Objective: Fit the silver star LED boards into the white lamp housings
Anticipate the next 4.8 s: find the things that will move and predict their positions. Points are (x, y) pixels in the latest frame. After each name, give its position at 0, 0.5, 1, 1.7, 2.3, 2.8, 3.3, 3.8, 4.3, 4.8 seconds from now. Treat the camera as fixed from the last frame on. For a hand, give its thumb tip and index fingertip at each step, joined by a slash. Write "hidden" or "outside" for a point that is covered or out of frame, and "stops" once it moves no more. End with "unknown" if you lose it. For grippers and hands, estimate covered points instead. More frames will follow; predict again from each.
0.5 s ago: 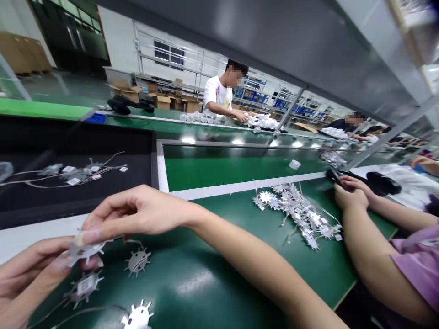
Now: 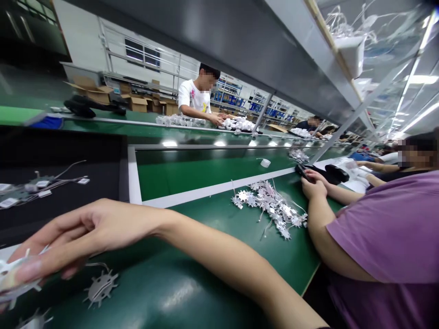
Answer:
silver star LED board: (14, 279) (10, 290) (23, 289) (18, 288) outside (0, 298) outside (10, 289) (167, 159) (202, 164)
round white lamp housing: (265, 163) (265, 163) (265, 163) (265, 163) (265, 163) (265, 163) (265, 163) (265, 163) (265, 163) (208, 174)
right hand: (29, 281)/(25, 262) outside outside/(0, 268) outside/(10, 286) outside/(3, 294) outside/(23, 298) outside/(30, 305) outside/(40, 291) (169, 162)/(173, 169) (201, 163)/(203, 168)

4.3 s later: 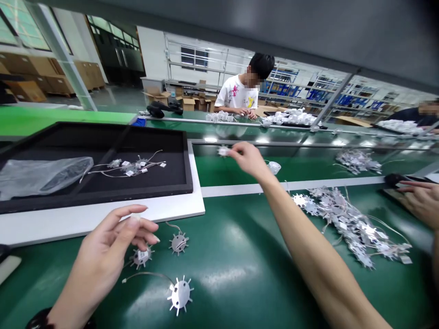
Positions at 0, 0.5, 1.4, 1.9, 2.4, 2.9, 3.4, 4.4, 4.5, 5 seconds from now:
silver star LED board: (224, 151) (252, 158) (238, 283) (252, 293) (213, 278) (217, 289) (218, 290) (218, 294) stops
round white lamp housing: (274, 167) (260, 169) (201, 272) (215, 278) (212, 280) (217, 291) stops
left hand: (141, 213)/(145, 211) (159, 221)/(163, 229) (212, 286)/(210, 244) (221, 295)/(222, 246) (218, 296)/(213, 254) (218, 307)/(215, 276) (217, 308)/(219, 277) (216, 302)/(222, 277) (217, 301)/(221, 276) (222, 303)/(221, 273)
right hand: (225, 154)/(228, 161) (251, 157)/(253, 162) (234, 273)/(243, 279) (251, 278)/(257, 283) (216, 273)/(231, 281) (221, 289)/(239, 294) (221, 286)/(240, 294) (223, 286)/(239, 296) (223, 286)/(239, 297) (223, 290)/(243, 299)

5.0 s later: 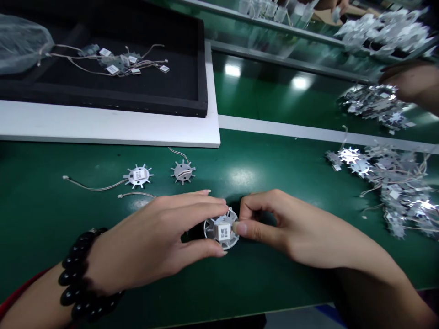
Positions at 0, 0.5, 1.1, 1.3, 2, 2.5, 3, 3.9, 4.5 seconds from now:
silver star LED board: (222, 229) (222, 231) (226, 232) (228, 237) (218, 229) (193, 171) (228, 166) stops
silver star LED board: (182, 172) (182, 172) (182, 172) (182, 172) (182, 172) (182, 173) (181, 175) (155, 154) (181, 207)
round white lamp housing: (222, 229) (223, 228) (223, 229) (225, 235) (231, 232) (240, 212) (239, 211) (245, 225) (245, 225)
left hand: (229, 246)/(231, 213) (225, 243)/(232, 214) (226, 243)/(234, 214) (229, 245)/(234, 220) (224, 241)/(229, 216) (204, 187)/(199, 160) (183, 188)/(187, 164) (157, 169)/(157, 139) (167, 210)/(193, 205)
right hand: (230, 229)/(252, 240) (229, 231)/(251, 240) (237, 233)/(255, 239) (237, 239)/(256, 242) (222, 258)/(213, 206) (241, 227)/(234, 196) (236, 213)/(236, 193) (253, 155)/(252, 162) (248, 165)/(242, 169)

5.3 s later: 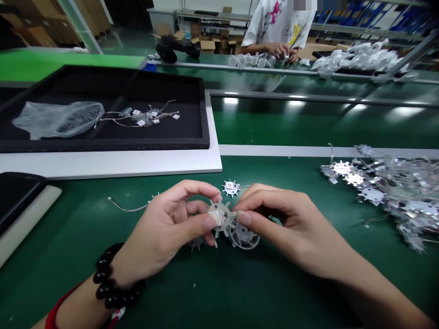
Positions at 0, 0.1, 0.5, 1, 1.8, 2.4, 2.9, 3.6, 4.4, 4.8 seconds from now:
silver star LED board: (221, 217) (222, 219) (234, 226) (246, 229) (247, 228) (248, 228) (235, 216) (226, 219) stops
round white lamp housing: (244, 233) (244, 233) (244, 233) (246, 232) (247, 231) (247, 231) (235, 221) (228, 222) stops
left hand: (217, 215)/(219, 196) (220, 216)/(222, 199) (231, 230)/(232, 215) (245, 240)/(248, 216) (247, 243)/(250, 220) (248, 244)/(252, 219) (242, 237)/(244, 198) (230, 228)/(235, 206) (226, 231)/(229, 205) (229, 227)/(226, 201)
right hand: (235, 214)/(232, 224) (235, 216)/(235, 230) (234, 227)/(241, 240) (251, 226)/(266, 239) (252, 225)/(270, 238) (254, 228)/(272, 239) (243, 218)/(257, 224) (231, 241)/(224, 207) (233, 234)/(221, 180) (232, 238)/(219, 186)

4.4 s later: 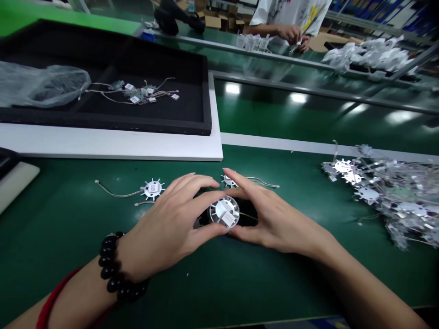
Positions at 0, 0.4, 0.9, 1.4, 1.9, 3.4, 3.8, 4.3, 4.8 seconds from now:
silver star LED board: (225, 213) (224, 210) (202, 175) stops
silver star LED board: (190, 220) (190, 220) (190, 220) (188, 218) (227, 214) (220, 211) (223, 208) (224, 205) (225, 205)
left hand: (224, 223)/(229, 196) (228, 219)/(226, 192) (200, 189)/(198, 164) (186, 223)/(197, 223) (226, 207)/(235, 195) (229, 219)/(224, 195) (225, 222)/(232, 190) (227, 219)/(227, 193) (227, 219)/(226, 194)
right hand: (231, 225)/(222, 169) (229, 229)/(219, 176) (245, 185)/(238, 181) (244, 195)/(238, 197) (232, 218)/(238, 209) (231, 226)/(222, 225) (233, 212)/(235, 226) (229, 209)/(248, 221) (229, 212)/(247, 222)

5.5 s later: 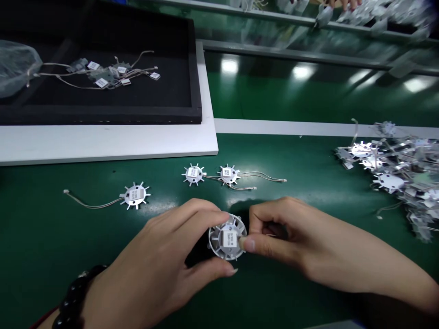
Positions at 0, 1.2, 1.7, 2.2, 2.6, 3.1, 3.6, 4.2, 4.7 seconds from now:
silver star LED board: (228, 238) (230, 238) (228, 237) (230, 192) (242, 191) (241, 201) stops
silver star LED board: (135, 195) (135, 195) (135, 195) (137, 193) (138, 192) (157, 209) (205, 238) (214, 236) (228, 238)
left hand: (229, 257)/(231, 221) (224, 258)/(237, 220) (225, 255)/(237, 226) (188, 218)/(189, 184) (139, 206)/(141, 187) (161, 220)/(167, 195) (217, 262)/(228, 202) (217, 240)/(207, 211) (223, 250)/(235, 215)
right hand: (238, 245)/(268, 255) (237, 248)/(267, 259) (239, 244)/(267, 256) (238, 196)/(249, 210) (250, 197)/(253, 198) (261, 217)/(252, 214) (228, 244)/(218, 234) (224, 268)/(219, 251) (236, 245)/(246, 253)

